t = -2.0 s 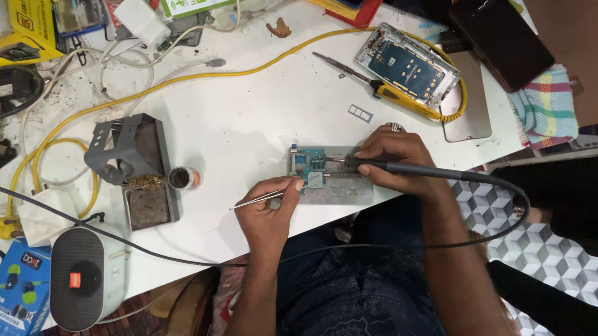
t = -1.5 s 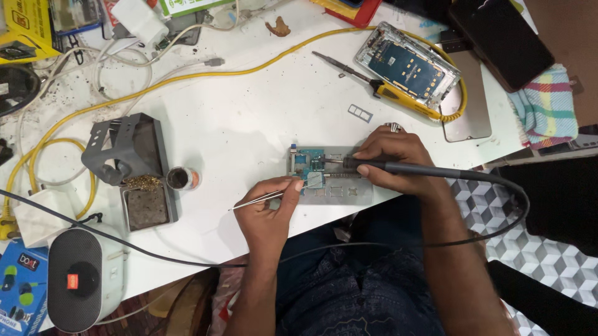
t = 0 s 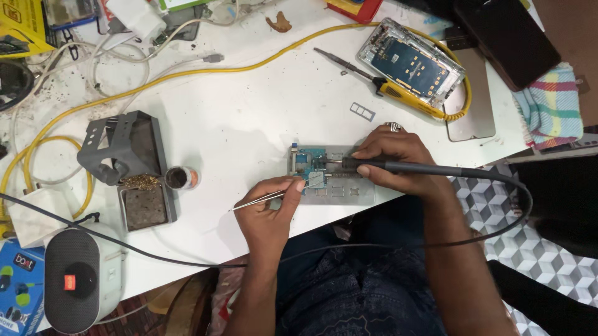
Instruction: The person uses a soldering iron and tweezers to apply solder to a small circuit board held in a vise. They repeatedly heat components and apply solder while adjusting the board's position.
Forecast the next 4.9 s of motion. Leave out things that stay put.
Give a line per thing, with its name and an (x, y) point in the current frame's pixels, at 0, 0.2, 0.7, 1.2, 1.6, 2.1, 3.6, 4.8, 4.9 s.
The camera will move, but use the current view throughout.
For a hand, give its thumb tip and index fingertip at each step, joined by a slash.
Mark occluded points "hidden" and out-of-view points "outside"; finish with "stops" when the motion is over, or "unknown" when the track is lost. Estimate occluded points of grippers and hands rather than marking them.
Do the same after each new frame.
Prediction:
right hand: (360, 173)/(359, 161) (360, 172)/(360, 161) (361, 171)/(361, 161) (361, 169)/(363, 161) (360, 169)/(363, 161) (361, 170)/(365, 163) (363, 169)/(366, 161) (367, 166)/(372, 160) (368, 167)/(372, 160)

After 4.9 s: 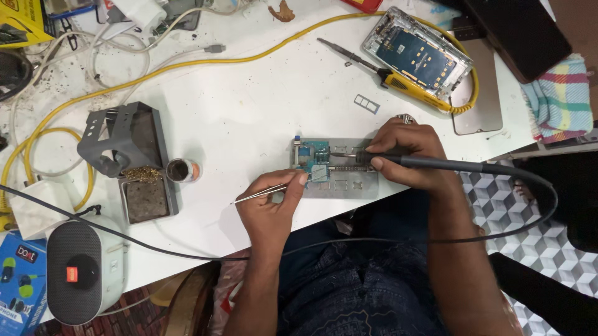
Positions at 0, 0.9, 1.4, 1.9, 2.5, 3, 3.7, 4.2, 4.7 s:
dark grey soldering iron: (411, 161) (411, 162) (411, 162) (409, 162) (407, 159) (406, 162) (413, 162) (419, 166) (431, 171)
left hand: (303, 179)/(296, 177) (302, 179)/(296, 177) (302, 178)/(296, 176) (302, 178)/(295, 175) (302, 176)/(295, 172) (304, 178)/(297, 174) (306, 180)/(298, 177) (277, 183)/(279, 179) (269, 183)/(273, 178)
right hand: (374, 162)/(378, 156) (373, 162)/(378, 156) (374, 164)/(379, 156) (371, 164)/(376, 157) (371, 161)/(375, 154) (372, 166)/(374, 158) (377, 169)/(378, 163) (384, 165)/(382, 161) (394, 170)/(390, 162)

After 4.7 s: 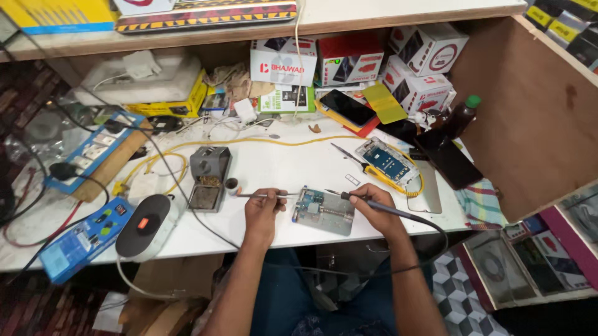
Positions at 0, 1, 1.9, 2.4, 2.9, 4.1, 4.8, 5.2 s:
dark grey soldering iron: (375, 205) (360, 195) stops
left hand: (274, 192)/(277, 192) (292, 197)/(288, 191) (294, 192)/(291, 191) stops
right hand: (350, 199)/(350, 196) (346, 197)/(349, 190) (339, 200)/(341, 192) stops

